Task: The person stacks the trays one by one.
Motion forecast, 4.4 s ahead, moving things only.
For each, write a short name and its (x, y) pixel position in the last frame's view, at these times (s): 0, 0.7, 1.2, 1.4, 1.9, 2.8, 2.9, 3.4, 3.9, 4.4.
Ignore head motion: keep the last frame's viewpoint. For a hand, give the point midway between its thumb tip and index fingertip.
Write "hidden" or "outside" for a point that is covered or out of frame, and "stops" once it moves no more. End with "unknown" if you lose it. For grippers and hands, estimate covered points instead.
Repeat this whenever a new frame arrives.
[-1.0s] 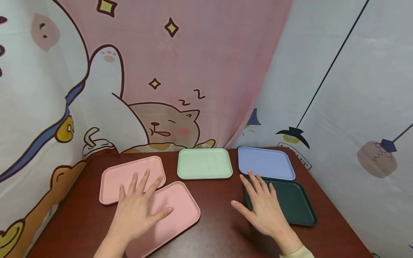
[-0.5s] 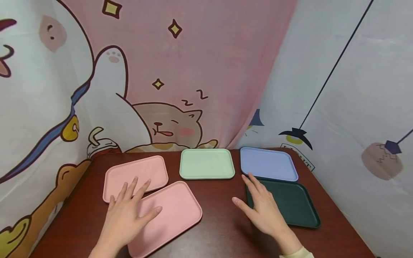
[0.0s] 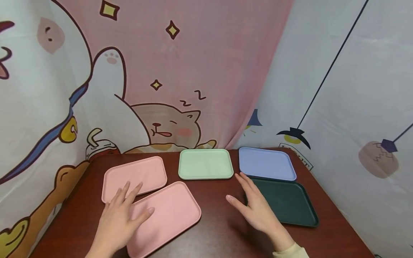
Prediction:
left hand: (153, 196) (143, 200) (133, 202) (130, 203) (127, 203) (121, 206) (122, 205) (120, 207) (119, 213) (128, 219)
right hand: (237, 185) (224, 186) (213, 186) (210, 187) (204, 187) (198, 189) (197, 189) (197, 192) (196, 196) (198, 201)

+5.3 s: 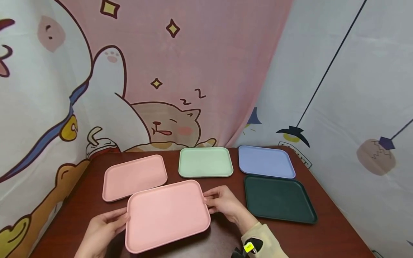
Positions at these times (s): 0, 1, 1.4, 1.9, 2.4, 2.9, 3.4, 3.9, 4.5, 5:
large pink tray: (168, 216) (184, 210) (188, 208) (195, 208) (198, 209) (203, 209) (206, 209) stops
left hand: (132, 213) (150, 203) (156, 201) (163, 200) (168, 200) (172, 200) (175, 201) (178, 201) stops
right hand: (206, 199) (223, 200) (227, 200) (233, 200) (236, 202) (240, 202) stops

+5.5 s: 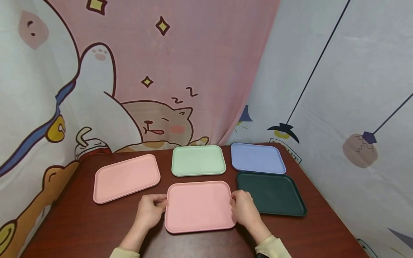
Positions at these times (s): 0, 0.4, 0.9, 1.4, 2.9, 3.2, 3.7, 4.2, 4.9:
left hand: (171, 200) (171, 200) (170, 198) (183, 190) (241, 182) (245, 184) (244, 186) (245, 188) (243, 184)
right hand: (235, 200) (235, 200) (238, 196) (258, 187) (310, 191) (309, 194) stops

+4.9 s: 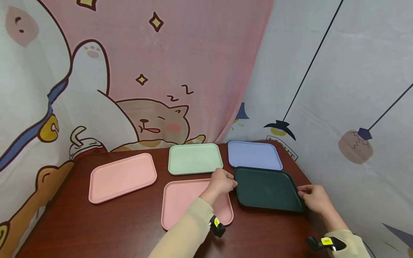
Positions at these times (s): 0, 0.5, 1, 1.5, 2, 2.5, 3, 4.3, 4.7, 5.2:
dark green tray: (268, 189) (265, 185) (255, 182) (247, 183) (236, 184) (227, 186) (219, 188) (203, 197) (202, 199) (200, 201)
left hand: (240, 181) (236, 177) (226, 175) (217, 175) (205, 178) (196, 181) (187, 185) (172, 197) (171, 199) (169, 200)
right hand: (305, 191) (302, 187) (294, 184) (286, 185) (274, 185) (265, 184) (256, 185) (241, 194) (239, 195) (238, 197)

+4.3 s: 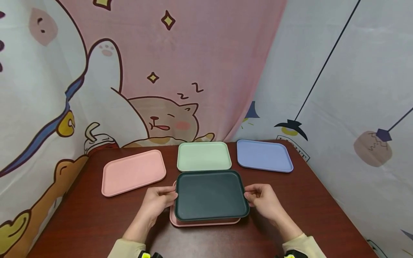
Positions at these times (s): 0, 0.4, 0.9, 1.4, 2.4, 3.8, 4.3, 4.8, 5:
dark green tray: (211, 195) (210, 197) (208, 198) (206, 199) stops
left hand: (181, 193) (179, 195) (178, 196) (177, 197) (176, 198) (172, 194) (177, 184) (171, 182) (164, 180)
right hand: (250, 193) (248, 194) (246, 196) (244, 197) (242, 199) (245, 197) (244, 190) (238, 185) (233, 182)

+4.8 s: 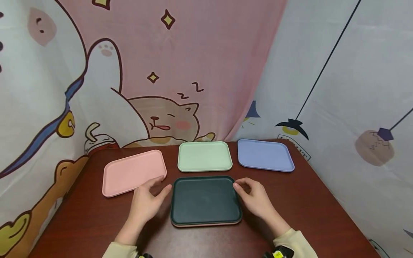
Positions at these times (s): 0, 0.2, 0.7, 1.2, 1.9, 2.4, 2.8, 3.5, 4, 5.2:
left hand: (171, 182) (165, 180) (145, 177) (125, 177) (105, 176) (101, 179) (101, 180) (105, 181) (106, 181) (102, 180)
right hand: (238, 184) (234, 182) (221, 178) (209, 176) (191, 169) (179, 167) (173, 168) (168, 169) (169, 169) (170, 167)

